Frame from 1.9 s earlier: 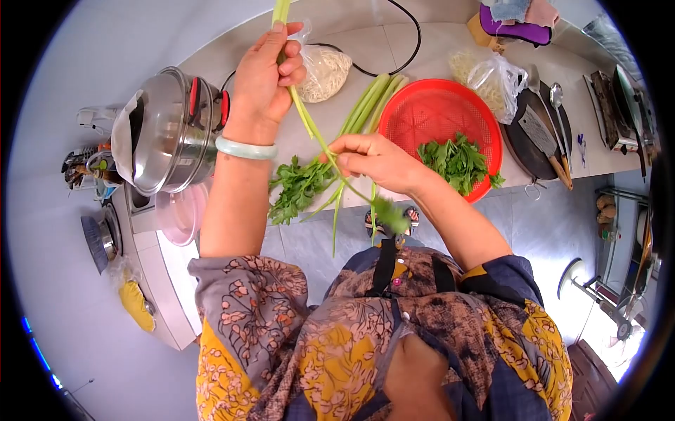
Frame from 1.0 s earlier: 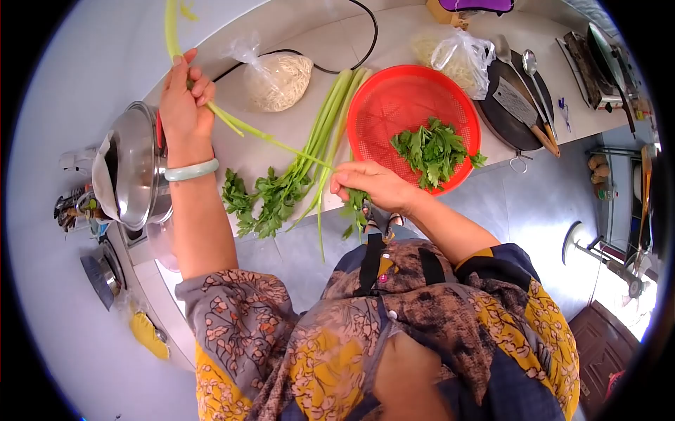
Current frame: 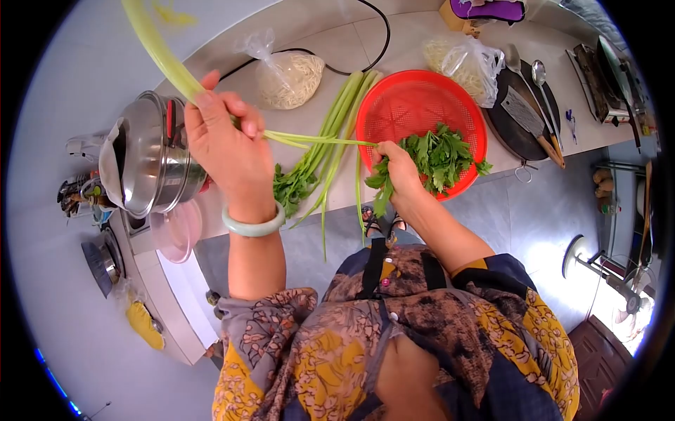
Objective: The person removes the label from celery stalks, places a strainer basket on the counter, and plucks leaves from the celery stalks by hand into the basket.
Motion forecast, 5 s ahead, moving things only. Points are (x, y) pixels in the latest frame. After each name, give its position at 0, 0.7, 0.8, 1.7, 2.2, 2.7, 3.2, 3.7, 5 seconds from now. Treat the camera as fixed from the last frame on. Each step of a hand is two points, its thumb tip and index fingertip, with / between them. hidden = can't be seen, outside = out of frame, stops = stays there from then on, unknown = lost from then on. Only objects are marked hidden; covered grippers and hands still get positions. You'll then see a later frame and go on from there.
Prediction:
trimmed celery stalk: (227, 114) (186, 148) (181, 151) (338, 144) (345, 139) (345, 139) (345, 139) hidden hidden
leafy celery bunch: (320, 149) (320, 149) (320, 149) (320, 149) (310, 158) (314, 150) (276, 132) (263, 138) (214, 177)
sprig of celery leaves: (382, 184) (418, 176) (427, 170) hidden hidden hidden hidden hidden hidden
left hand: (199, 95)/(217, 76) (143, 134)/(159, 103) (148, 131)/(164, 105) (342, 159)/(333, 148) (331, 162)/(317, 147) (318, 150)/(312, 142) (288, 140)/(285, 126) (272, 140)/(280, 123) (222, 194)/(235, 183)
right hand: (381, 150)/(380, 162) (417, 148)/(411, 156) (426, 145)/(422, 145) (461, 169)/(462, 159) (453, 167)/(453, 158) (459, 173)/(459, 165) (435, 159)/(433, 149) (336, 89)/(329, 86) (387, 73)/(380, 73)

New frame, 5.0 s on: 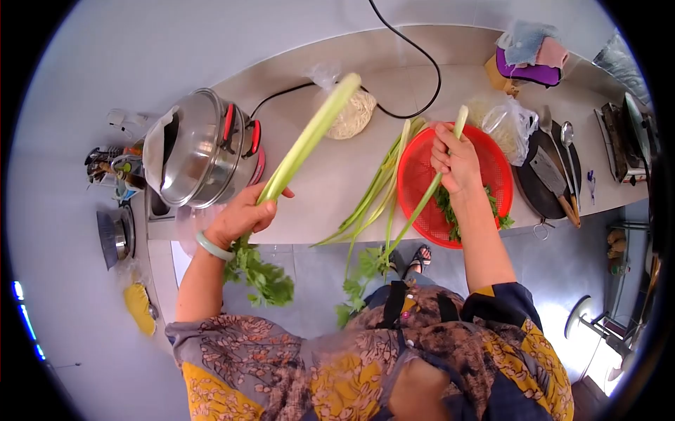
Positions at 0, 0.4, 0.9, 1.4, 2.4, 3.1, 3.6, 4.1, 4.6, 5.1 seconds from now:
leafy celery bunch: (274, 187) (316, 207) (314, 186) (265, 149) (340, 166) stops
pair of leafy celery stalks: (430, 192) (375, 204) (376, 192) (421, 211) (411, 182) (311, 142) (327, 147) (342, 151) (333, 151) (335, 161)
left hand: (280, 204)/(290, 198) (319, 227)/(341, 217) (324, 192)/(320, 195) (278, 152)/(272, 164) (402, 209)/(395, 155) (325, 144)/(327, 143) (335, 137)/(345, 140) (337, 114)/(346, 119) (312, 95)/(323, 100) (314, 100)/(325, 105)
right hand: (440, 127)/(433, 125) (380, 132)/(375, 141) (391, 145)/(386, 156) (452, 159)/(444, 164) (464, 137)/(454, 140) (364, 185)/(357, 153) (350, 211)/(338, 204) (367, 188)/(361, 197) (374, 222)/(373, 228) (377, 220)/(364, 222)

